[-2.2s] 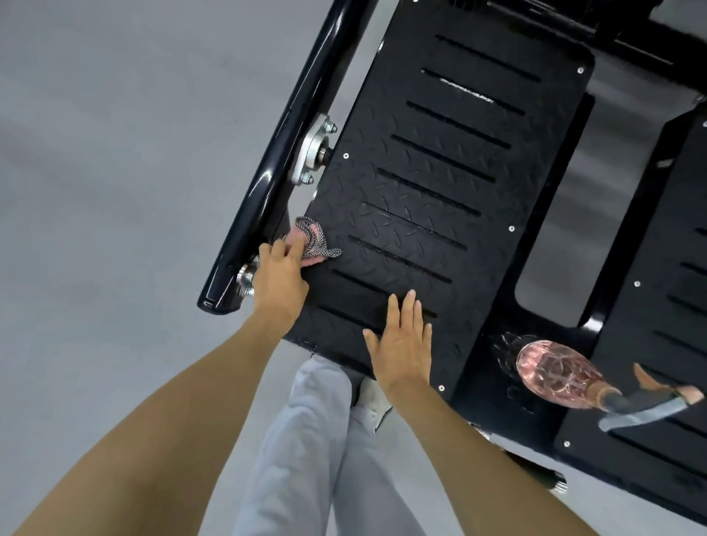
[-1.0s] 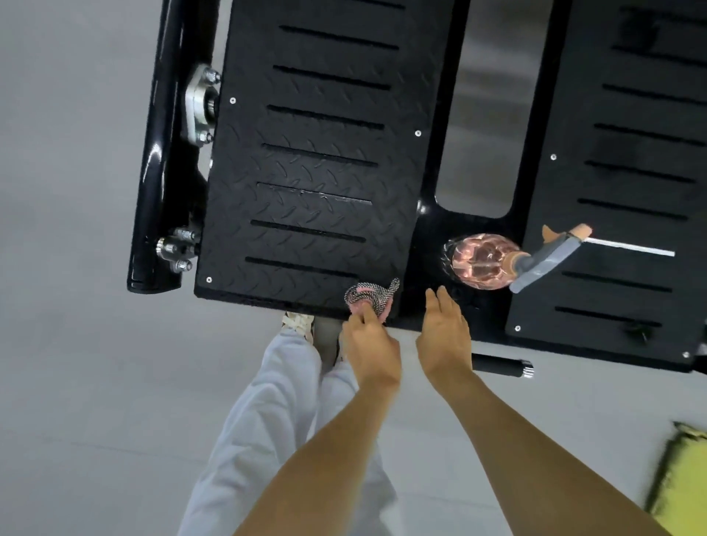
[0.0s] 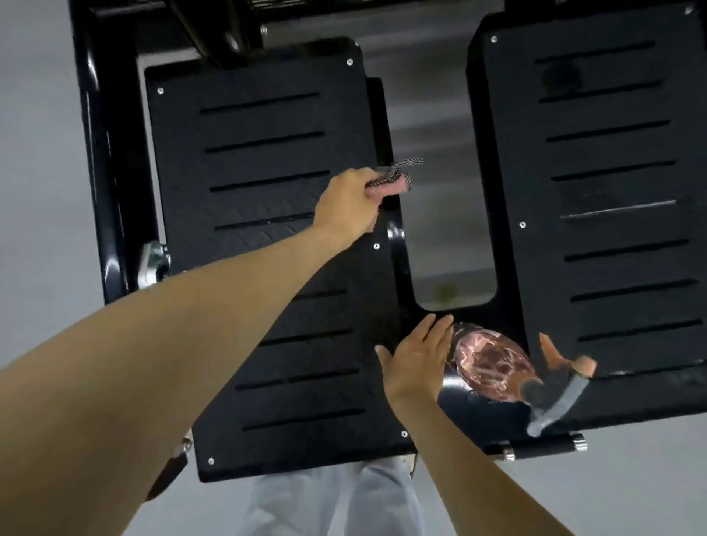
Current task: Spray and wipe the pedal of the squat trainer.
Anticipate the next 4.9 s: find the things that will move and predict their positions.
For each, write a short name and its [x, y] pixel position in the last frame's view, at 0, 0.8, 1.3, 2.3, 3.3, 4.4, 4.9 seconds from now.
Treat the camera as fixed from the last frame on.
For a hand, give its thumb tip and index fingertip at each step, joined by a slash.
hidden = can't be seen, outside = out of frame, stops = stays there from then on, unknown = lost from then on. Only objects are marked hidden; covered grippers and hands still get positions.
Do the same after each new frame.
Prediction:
pink cleaning cloth: [387, 185] [383, 82] [396, 190] [430, 391] outside outside [576, 439]
pink spray bottle with grey trigger head: [510, 374] [510, 374] [510, 374] [510, 374] [510, 374] [653, 412] [690, 374]
left hand: [363, 196]/[382, 197] [370, 113]/[380, 63] [373, 214]/[394, 179] [411, 422]/[432, 377] outside outside outside
right hand: [380, 343]/[438, 315] [374, 343]/[439, 312] [382, 337]/[437, 311] [477, 413]/[503, 401] [542, 512]/[526, 491] [607, 534]/[575, 504] outside/[590, 374]

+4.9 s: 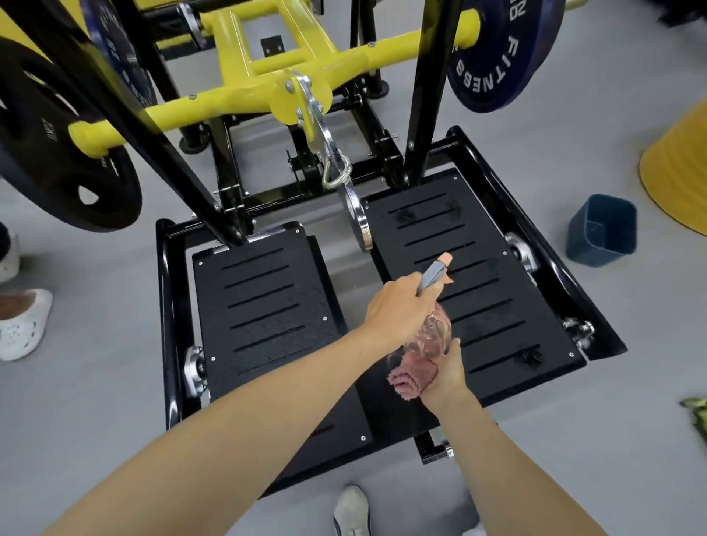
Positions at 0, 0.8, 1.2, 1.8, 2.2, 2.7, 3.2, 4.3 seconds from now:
pink cleaning cloth: [413, 374] [567, 351] [518, 329] [506, 288] [498, 256] [498, 249] [508, 252] [512, 288]
pink spray bottle with grey trigger head: [429, 322] [557, 299] [494, 280] [471, 254] [440, 242] [418, 248] [448, 240] [429, 288]
left hand: [438, 280]/[426, 303] [635, 280]/[596, 224] [541, 232]/[512, 209] [483, 214]/[476, 206] [444, 203]/[438, 204] [423, 213]/[415, 217] [455, 203]/[444, 207] [430, 248]/[424, 251]
right hand: [455, 335]/[416, 343] [571, 289]/[535, 321] [506, 268]/[481, 290] [489, 244]/[474, 268] [480, 252]/[484, 253] [482, 249]/[490, 243] [490, 251]/[497, 248] [495, 283]/[496, 288]

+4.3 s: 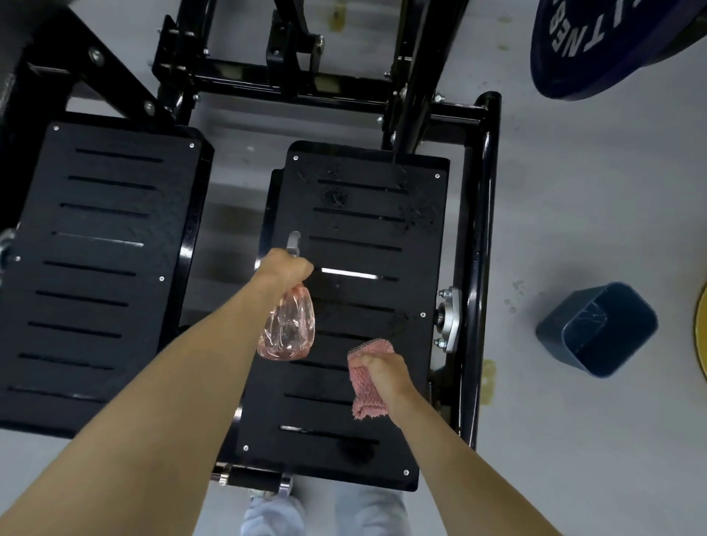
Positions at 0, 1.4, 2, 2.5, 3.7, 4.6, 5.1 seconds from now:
pink cleaning cloth: [369, 379] [402, 431] [349, 479] outside outside outside outside
pink spray bottle with grey trigger head: [287, 313] [362, 388] [264, 419] [271, 476] outside outside [204, 441]
left hand: [301, 271]/[296, 269] [396, 355]/[396, 344] [272, 384]/[271, 381] [285, 445]/[283, 439] [256, 519]/[252, 517] outside [200, 467]/[185, 445]
right hand: [351, 362]/[353, 365] [383, 410]/[384, 412] [334, 459]/[336, 463] [293, 521]/[289, 524] outside outside outside

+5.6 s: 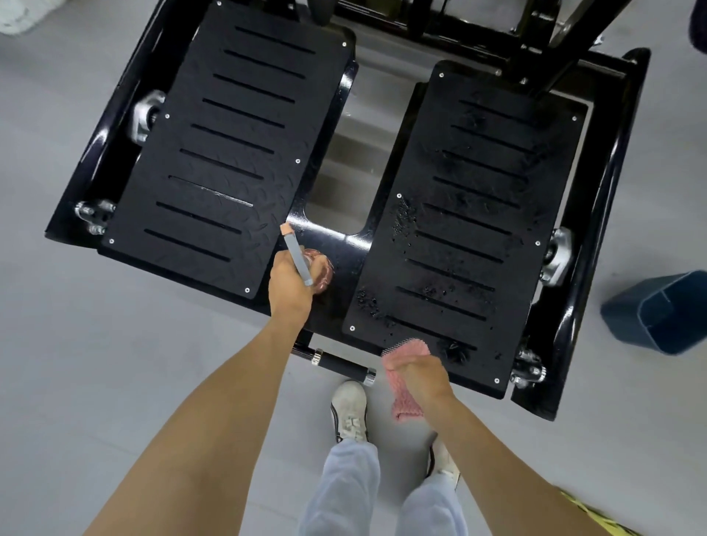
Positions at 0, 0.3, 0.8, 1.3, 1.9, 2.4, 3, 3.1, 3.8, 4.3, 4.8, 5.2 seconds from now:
pink cleaning cloth: [404, 379] [408, 377] [463, 365] [566, 299] [510, 226] [518, 184] [547, 132] [551, 109] [595, 110] [573, 104] [465, 64] [454, 70]
pink spray bottle with grey trigger head: [312, 271] [304, 272] [298, 279] stops
left hand: [322, 259]/[306, 256] [323, 283]/[279, 258] [450, 308]/[452, 350] [563, 287]/[554, 285] [545, 206]/[516, 219] [528, 167]/[517, 175] [544, 125]/[545, 127] [550, 106]/[549, 111] [573, 118]/[593, 95] [553, 111]/[568, 83] [449, 90]/[456, 48] [440, 94]/[440, 60]
right hand: [402, 370]/[394, 372] [408, 364]/[388, 356] [473, 378]/[491, 337] [584, 303]/[572, 277] [522, 211]/[525, 199] [544, 156]/[535, 163] [572, 140]/[587, 123] [566, 140]/[585, 119] [582, 145]/[595, 114] [542, 140]/[572, 116] [523, 165]/[571, 120] [523, 165]/[570, 119]

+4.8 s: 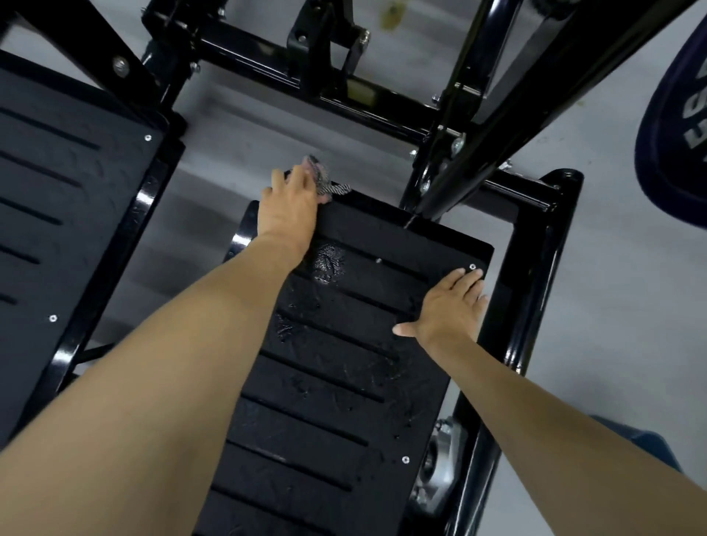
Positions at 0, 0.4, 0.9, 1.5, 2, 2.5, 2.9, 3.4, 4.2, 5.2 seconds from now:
pink cleaning cloth: [318, 180] [299, 189] [289, 184] [320, 201] [434, 247] [461, 304] [460, 317] [407, 296] [258, 242] [353, 322]
left hand: [296, 214]/[303, 158] [277, 223]/[277, 175] [276, 209]/[267, 177] [304, 233]/[307, 201] [409, 262]/[426, 225] [419, 302]/[467, 278] [421, 320]/[460, 286] [373, 316]/[405, 270] [233, 284]/[240, 226] [307, 337]/[355, 291]
right hand: [396, 331]/[466, 270] [395, 332]/[464, 269] [394, 331]/[465, 268] [393, 323]/[466, 269] [446, 336]/[471, 306] [468, 369]/[470, 332] [442, 372]/[461, 334] [379, 357]/[439, 312] [356, 363]/[425, 317] [398, 383]/[448, 350]

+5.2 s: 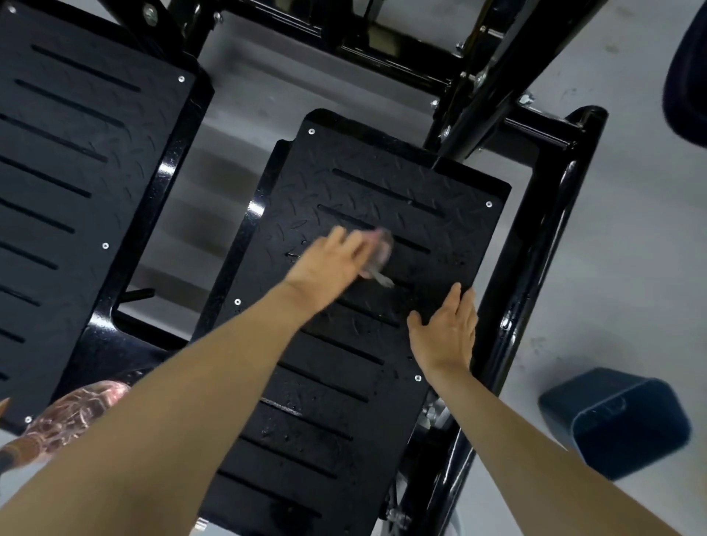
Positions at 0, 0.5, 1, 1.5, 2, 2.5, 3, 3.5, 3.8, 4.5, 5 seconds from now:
pink cleaning cloth: [374, 252] [434, 295] [468, 298] [471, 294] [397, 275] [289, 242] [282, 254] [295, 281] [308, 275] [428, 330] [431, 388]
left hand: [332, 266]/[378, 222] [397, 300]/[442, 272] [434, 300]/[477, 268] [430, 305]/[472, 275] [372, 311]/[390, 265] [269, 281]/[270, 230] [253, 280]/[271, 235] [264, 303]/[285, 259] [292, 315]/[292, 260] [392, 353]/[428, 309] [397, 390]/[441, 365]
right hand: [415, 309]/[464, 281] [433, 336]/[460, 301] [449, 351]/[447, 319] [464, 357]/[459, 329] [445, 382]/[458, 328] [423, 386]/[446, 332] [387, 378]/[413, 328] [389, 380]/[416, 333] [405, 382]/[442, 343] [440, 401]/[445, 364] [450, 404]/[440, 379]

